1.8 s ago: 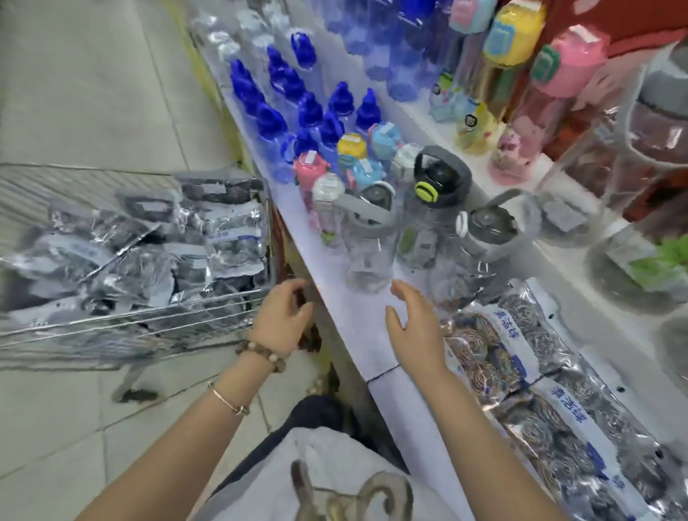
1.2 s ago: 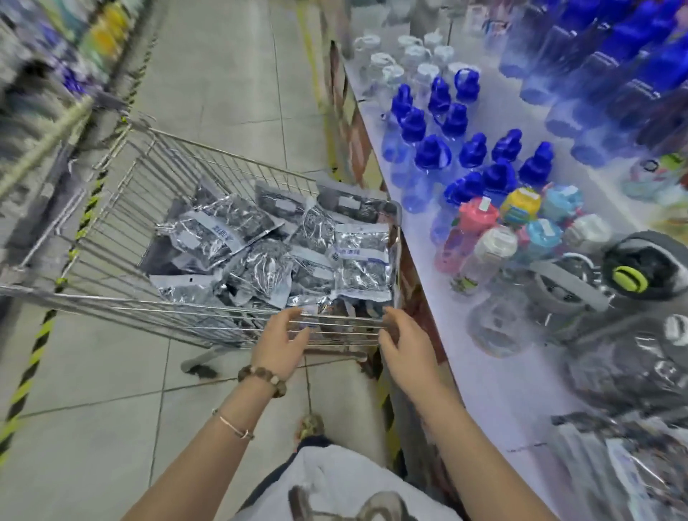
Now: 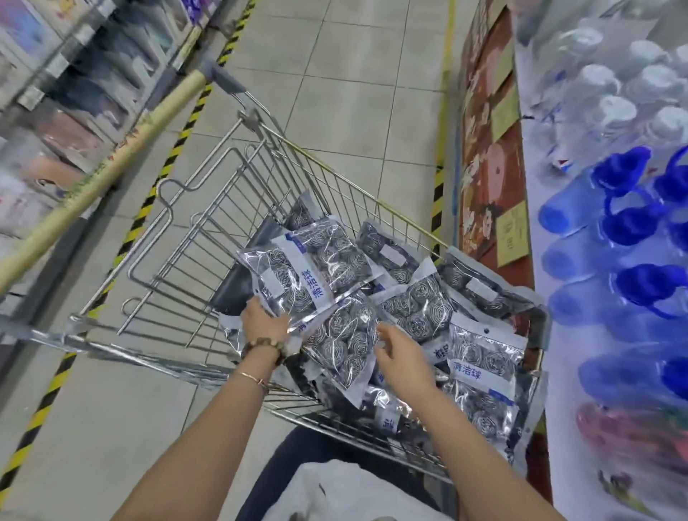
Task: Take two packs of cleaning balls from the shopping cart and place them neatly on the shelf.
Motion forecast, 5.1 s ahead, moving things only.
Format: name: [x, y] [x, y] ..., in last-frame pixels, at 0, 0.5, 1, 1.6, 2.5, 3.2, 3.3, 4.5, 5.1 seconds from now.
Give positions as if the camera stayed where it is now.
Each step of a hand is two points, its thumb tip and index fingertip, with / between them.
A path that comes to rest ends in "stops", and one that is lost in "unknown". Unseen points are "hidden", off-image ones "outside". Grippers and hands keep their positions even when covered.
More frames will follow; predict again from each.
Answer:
large pack of steel cleaning balls: [310, 270] [311, 271] [315, 279] [360, 284] [266, 293] [265, 301] [269, 297] [371, 314] outside
large pack of steel cleaning balls: [346, 344] [346, 344] [346, 344] [347, 337] [348, 327] [342, 312] [344, 297] [478, 410] outside
left hand: [286, 312]/[263, 298] [296, 273]/[274, 279] [302, 233]/[294, 244] [327, 279]/[299, 255] [260, 311]/[245, 312] [262, 306]/[231, 311] [261, 310]/[243, 311] [355, 310]/[340, 278] [505, 516]/[499, 447]
right hand: [374, 345]/[376, 324] [364, 327]/[365, 309] [348, 268]/[384, 223] [381, 290]/[388, 288] [327, 304]/[361, 280] [342, 297]/[355, 302] [348, 293]/[359, 300] [511, 414]/[512, 429] outside

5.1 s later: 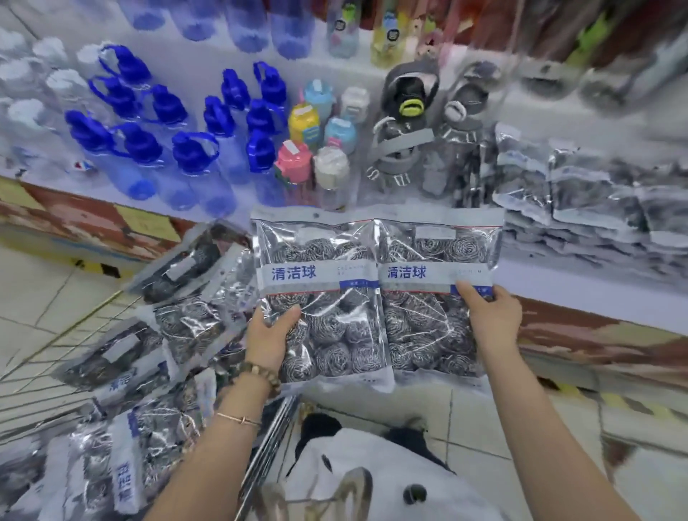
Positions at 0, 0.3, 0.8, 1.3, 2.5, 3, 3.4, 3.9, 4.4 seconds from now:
large pack of steel cleaning balls: [323, 301] [458, 309] [649, 336] outside outside outside outside outside outside
large pack of steel cleaning balls: [439, 295] [587, 340] outside outside outside outside outside outside outside
left hand: [300, 303]/[270, 293] [448, 309]/[432, 292] [647, 340]/[633, 310] outside outside outside outside outside outside
right hand: [460, 280]/[469, 300] [627, 329]/[625, 343] outside outside outside outside outside outside outside

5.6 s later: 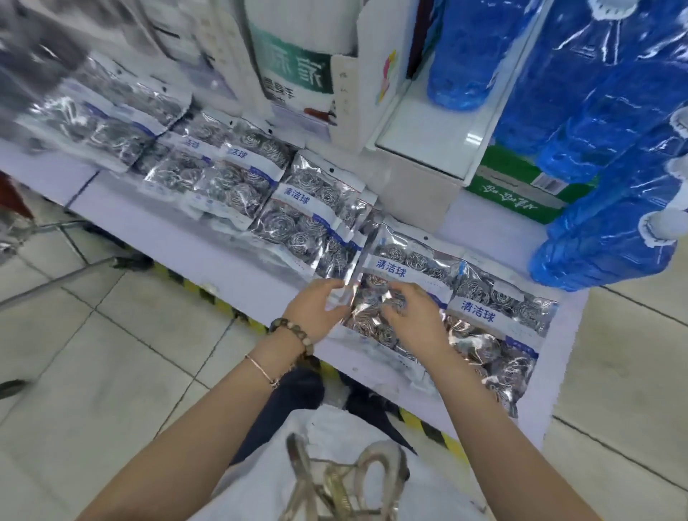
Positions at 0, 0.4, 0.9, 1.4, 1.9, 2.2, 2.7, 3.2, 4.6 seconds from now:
left hand: [345, 303]/[343, 280] [140, 312]/[134, 292] outside outside outside outside outside outside outside
right hand: [380, 302]/[384, 284] [191, 290]/[198, 266] [0, 309]/[4, 285] outside outside outside outside outside outside

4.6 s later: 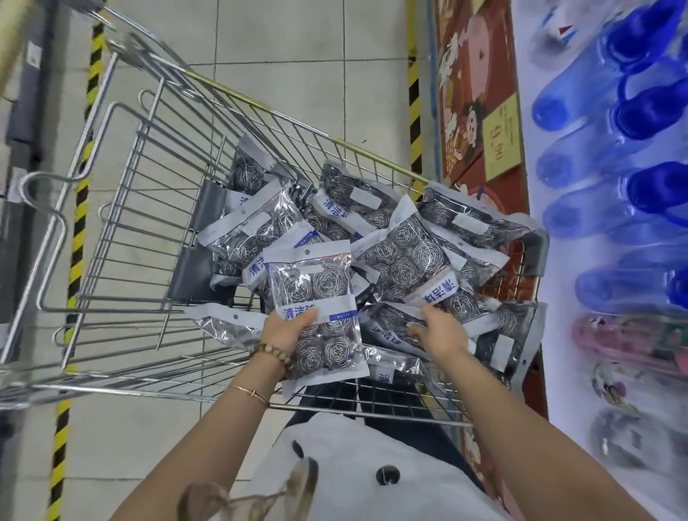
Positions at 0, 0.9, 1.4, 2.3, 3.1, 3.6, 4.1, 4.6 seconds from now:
small pack of steel cleaning balls: [315, 314] [335, 240] [401, 271] outside outside outside outside outside
large pack of steel cleaning balls: [396, 328] [458, 312] [532, 389] outside outside outside outside outside
left hand: [326, 301]/[297, 309] [339, 243]/[310, 233] [419, 276]/[381, 252] outside outside outside outside outside
right hand: [411, 320]/[417, 309] [496, 261]/[507, 262] [617, 373]/[614, 388] outside outside outside outside outside

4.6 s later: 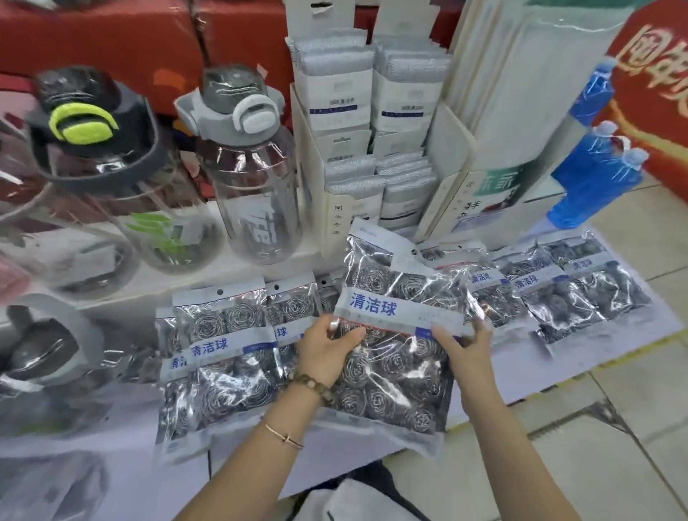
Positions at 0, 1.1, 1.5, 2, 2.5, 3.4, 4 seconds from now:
large pack of steel cleaning balls: [396, 335] [633, 332] [610, 298] [561, 286] [560, 287] [558, 287] [578, 282]
left hand: [365, 328]/[358, 319] [570, 334]/[569, 328] [562, 291]/[556, 286] [567, 300]/[529, 293] [580, 304]/[522, 287] [593, 305]/[556, 274] [585, 297]/[566, 289]
right hand: [428, 324]/[461, 315] [659, 349]/[661, 337] [632, 305]/[630, 298] [584, 290]/[581, 277] [589, 290]/[578, 271] [590, 291]/[583, 274] [594, 287]/[578, 263]

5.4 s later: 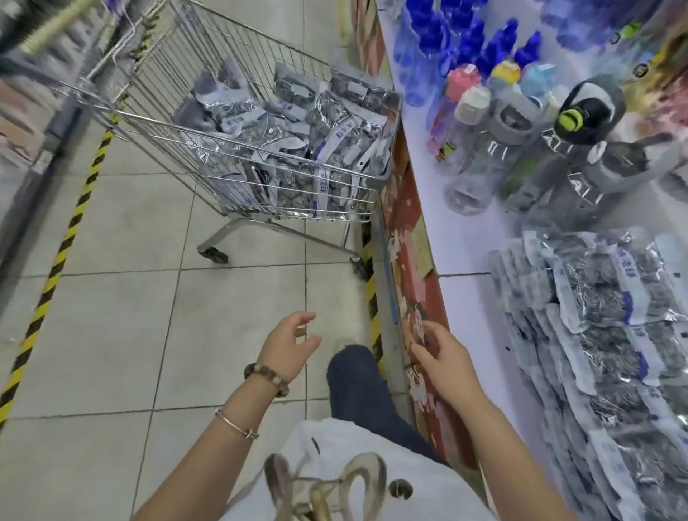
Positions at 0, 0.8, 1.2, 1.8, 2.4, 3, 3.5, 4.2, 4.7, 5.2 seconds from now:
large pack of steel cleaning balls: [247, 124] [247, 124] [247, 124] [250, 116] [253, 109] [260, 84] [321, 92] [367, 110] [386, 130] [433, 267]
large pack of steel cleaning balls: [333, 131] [333, 131] [333, 131] [327, 128] [323, 119] [343, 73] [398, 99] [434, 132] [425, 181] [408, 397]
left hand: [318, 333]/[314, 313] [289, 136]/[286, 128] [248, 106]/[235, 107] [245, 109]/[244, 119] [254, 101]/[236, 107] [252, 68]/[240, 73] [311, 62]/[297, 69] [361, 69]/[348, 73] [381, 95]/[381, 93] [445, 227]/[453, 222]
right hand: [412, 344]/[419, 320] [348, 138]/[352, 132] [339, 110]/[347, 108] [332, 131]/[357, 124] [330, 123]/[347, 125] [341, 61]/[367, 76] [407, 89]/[431, 103] [445, 126]/[468, 151] [426, 188]/[437, 197] [409, 389]/[406, 453]

